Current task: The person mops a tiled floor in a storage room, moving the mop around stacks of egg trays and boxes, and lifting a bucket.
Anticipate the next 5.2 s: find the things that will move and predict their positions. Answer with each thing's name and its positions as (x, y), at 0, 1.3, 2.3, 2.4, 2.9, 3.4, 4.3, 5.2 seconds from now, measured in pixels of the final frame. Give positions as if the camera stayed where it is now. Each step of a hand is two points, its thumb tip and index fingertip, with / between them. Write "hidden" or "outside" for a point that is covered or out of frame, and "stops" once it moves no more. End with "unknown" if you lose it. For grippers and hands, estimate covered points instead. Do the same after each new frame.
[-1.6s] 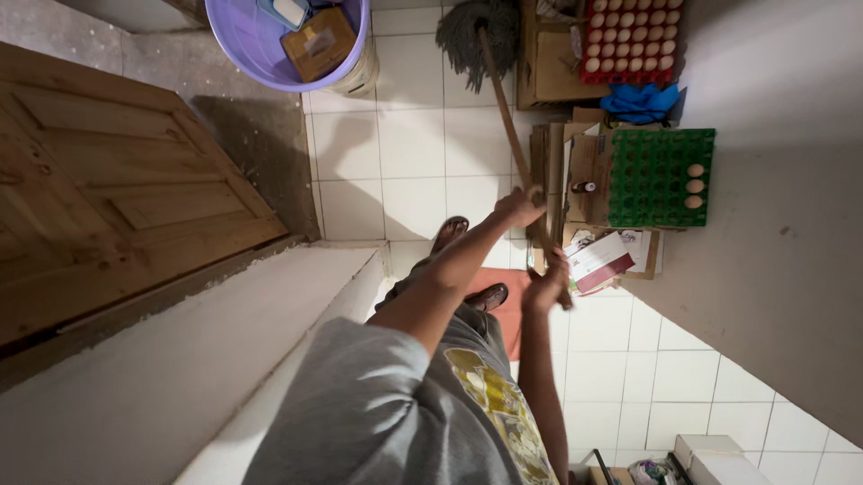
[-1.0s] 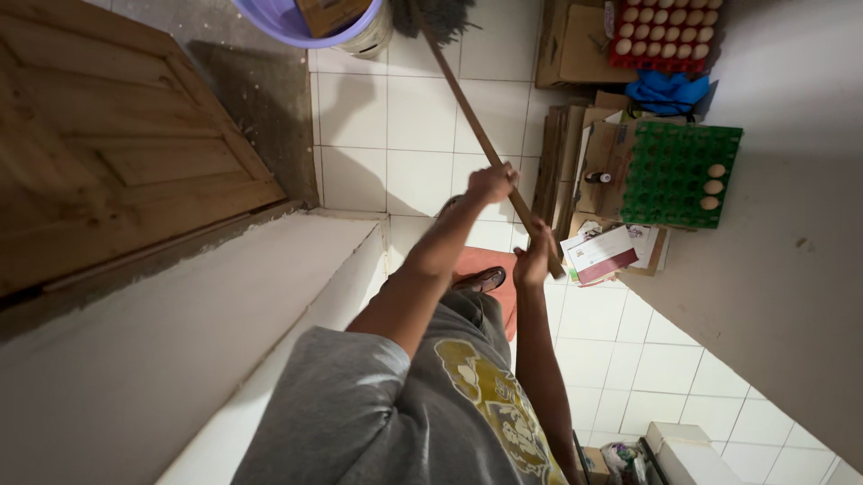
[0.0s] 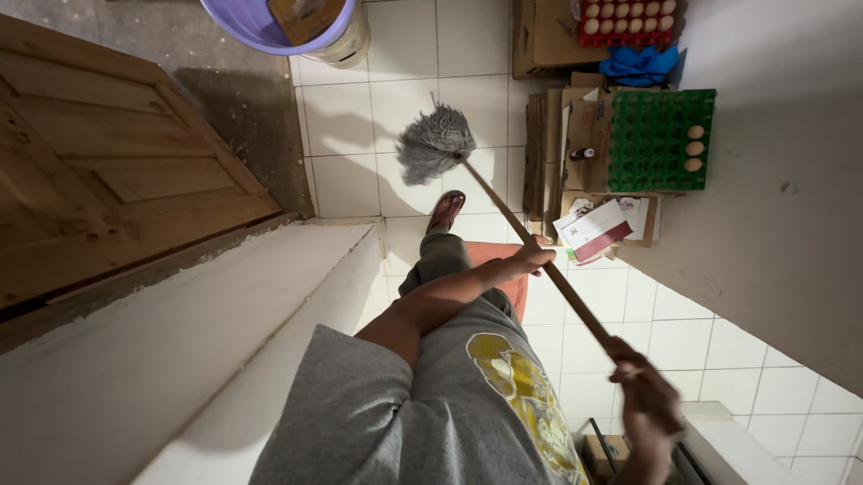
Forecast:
string mop with wooden handle: (510, 218) (526, 188) (476, 184) (477, 181) (425, 147) (326, 111) (335, 68) (347, 81)
purple plastic basin with soap and a packet: (279, 20) (279, 20) (279, 20) (279, 20) (279, 20) (279, 20) (319, 13) outside
left hand: (558, 255)/(544, 238) (562, 238)/(552, 224) (529, 196)/(526, 188) (534, 207)/(522, 176) (454, 179)/(456, 154) (305, 109)/(314, 132) (308, 99)/(312, 114) (301, 109)/(305, 121)
right hand: (620, 363)/(613, 363) (594, 345)/(587, 340) (593, 216)/(575, 224) (582, 197)/(572, 206) (427, 214)/(419, 186) (397, 49)/(393, 50) (379, 5)/(379, 4) (454, 26)/(455, 24)

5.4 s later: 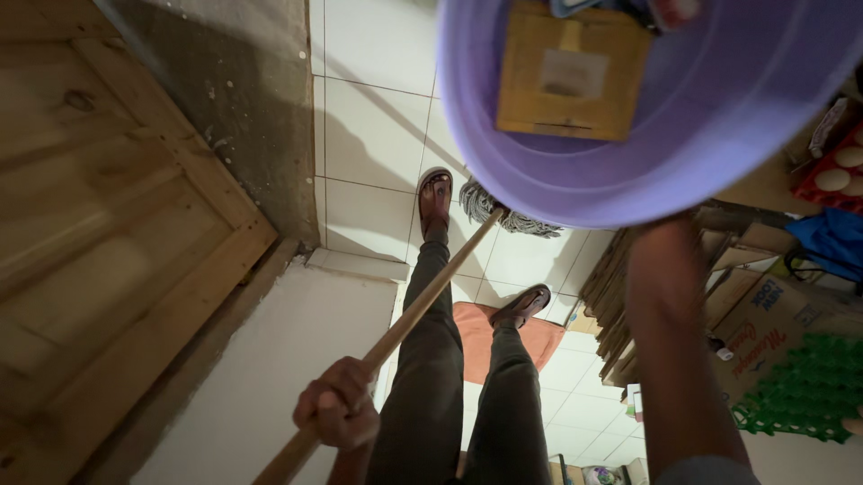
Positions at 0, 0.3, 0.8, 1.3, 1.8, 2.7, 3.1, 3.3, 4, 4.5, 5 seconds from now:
string mop with wooden handle: (425, 299) (438, 302) (456, 339) (529, 440) outside (497, 422) (554, 471) (534, 464) (427, 402) (425, 426) (390, 436)
purple plastic basin with soap and a packet: (627, 81) (678, 104) (715, 145) (746, 208) stops
left hand: (331, 395)/(338, 399) (338, 394)/(346, 417) (356, 410)/(363, 421) (510, 443)/(511, 447) outside (535, 425)/(522, 402) outside/(587, 469) (596, 478)/(563, 456) (528, 449)/(510, 414) (509, 429)/(501, 409) (492, 455)/(489, 442)
right hand: (648, 109)/(647, 101) (678, 126)/(678, 117) (677, 169)/(676, 159) (649, 484)/(637, 459) outside outside outside outside outside outside outside

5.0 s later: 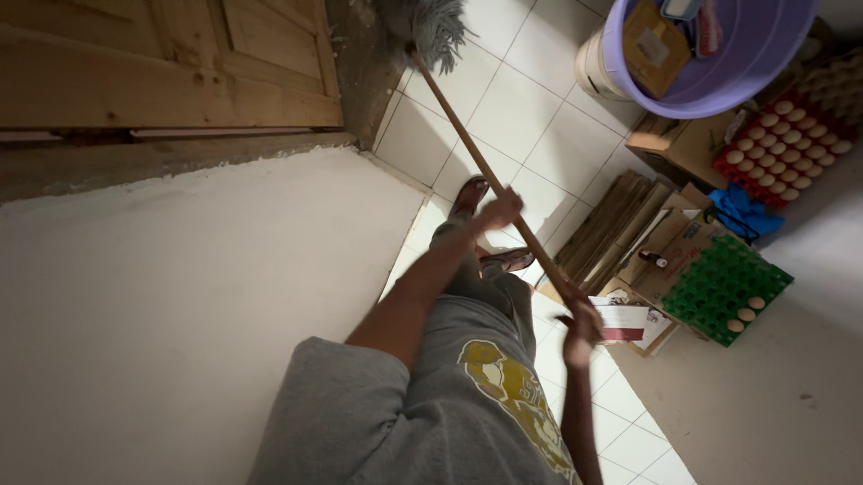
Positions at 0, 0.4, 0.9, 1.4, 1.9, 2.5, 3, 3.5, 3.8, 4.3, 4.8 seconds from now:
string mop with wooden handle: (476, 155) (549, 219) (533, 156) (519, 193) (529, 351) (526, 325) (524, 251) (507, 328) (490, 313) (461, 224) (473, 297)
left hand: (525, 207)/(521, 208) (607, 296)/(601, 291) (552, 213)/(558, 204) (531, 251)/(532, 242) (545, 396)/(544, 389) (519, 372)/(510, 374) (535, 317)/(526, 308) (531, 362)/(512, 355) (499, 356)/(496, 351) (486, 256)/(476, 248) (514, 334)/(498, 331)
right hand: (583, 308)/(570, 293) (702, 437)/(670, 431) (526, 327)/(531, 319) (505, 319)/(509, 320) outside (507, 478)/(502, 462) (508, 343)/(512, 333) outside outside (500, 343)/(489, 332) (552, 448)/(544, 435)

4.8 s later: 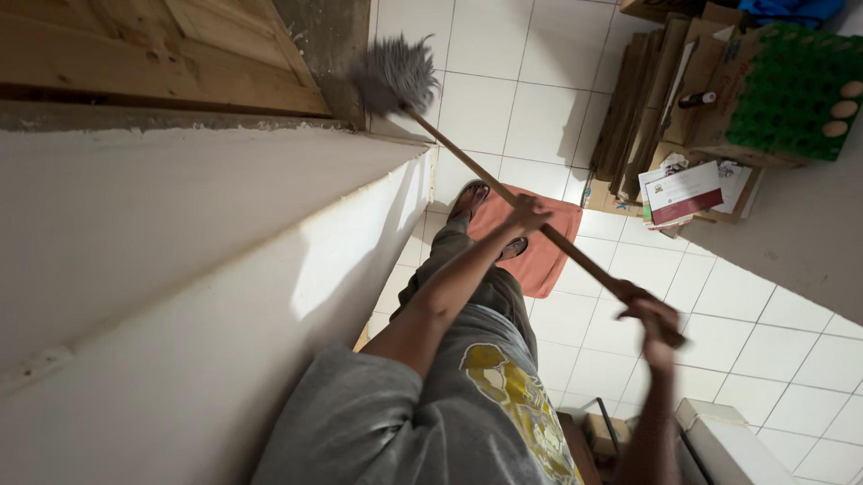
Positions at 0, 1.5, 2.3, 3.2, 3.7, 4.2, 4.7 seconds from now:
string mop with wooden handle: (496, 186) (489, 175) (519, 210) (525, 125) (534, 167) (579, 241) (584, 181)
left hand: (559, 216)/(542, 223) (527, 213)/(524, 196) (545, 247)/(535, 234) (527, 173)/(521, 150) (541, 214)/(522, 190) (566, 267)/(550, 269) (580, 214)/(564, 199)
right hand: (641, 299)/(628, 293) (605, 340)/(584, 336) (607, 379)/(607, 376) (524, 265)/(524, 259) (545, 310)/(550, 311) (623, 451)/(596, 437) (564, 313)/(565, 302)

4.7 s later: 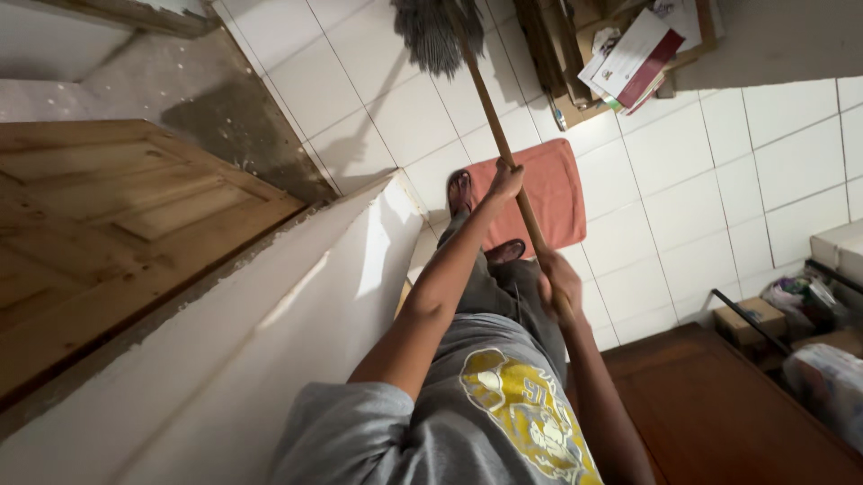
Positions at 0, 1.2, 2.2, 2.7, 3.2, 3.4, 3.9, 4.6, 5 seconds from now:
string mop with wooden handle: (498, 135) (591, 184) (624, 250) (527, 225) (393, 215) (411, 227) (567, 252) (649, 277) (622, 227)
left hand: (527, 159)/(507, 153) (621, 214)/(595, 200) (674, 256)/(653, 254) (571, 240)/(570, 234) (456, 224)/(449, 225) (491, 237)/(488, 234) (649, 245)/(638, 237) (696, 263)/(678, 260) (688, 255)/(664, 239)
right hand: (540, 273)/(538, 261) (637, 304)/(637, 296) (835, 406)/(811, 412) (723, 313)/(703, 321) (482, 266)/(475, 267) (508, 287)/(506, 287) (727, 332)/(728, 329) (767, 421)/(761, 417) (694, 340)/(698, 335)

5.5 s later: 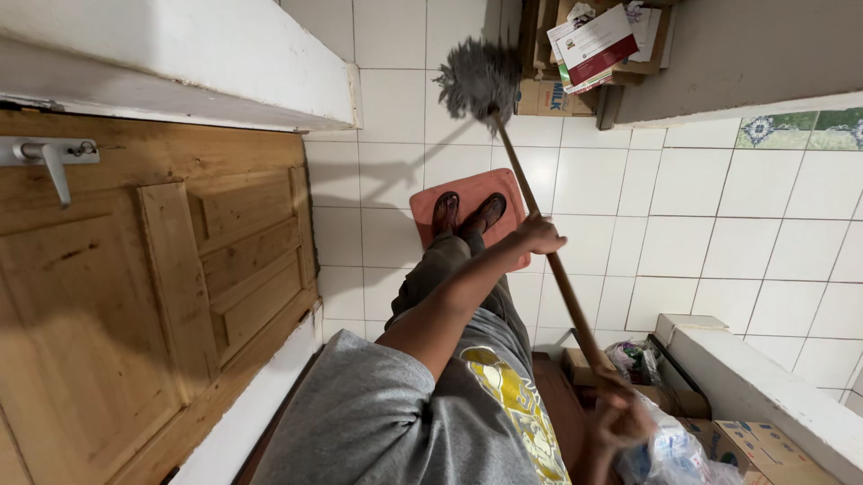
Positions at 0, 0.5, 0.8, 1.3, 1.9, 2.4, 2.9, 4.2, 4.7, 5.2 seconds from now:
string mop with wooden handle: (531, 205) (495, 205) (444, 176) (470, 212) (567, 242) (535, 154) (632, 169) (630, 234) (455, 228) (489, 247)
left hand: (566, 240)/(549, 249) (535, 239)/(527, 240) (479, 209)/(472, 215) (530, 247)/(526, 246) (617, 260)/(618, 246) (565, 181)/(564, 164) (681, 191)/(682, 185) (676, 214)/(670, 219) (505, 195)/(504, 203) (582, 212)/(574, 212)
right hand: (610, 381)/(604, 381) (652, 364)/(630, 356) (537, 291)/(525, 284) (578, 322)/(570, 315) (687, 379)/(687, 381) (600, 281)/(610, 279) (747, 264)/(749, 263) (859, 256)/(839, 267) (572, 254)/(558, 250) (643, 259)/(630, 256)

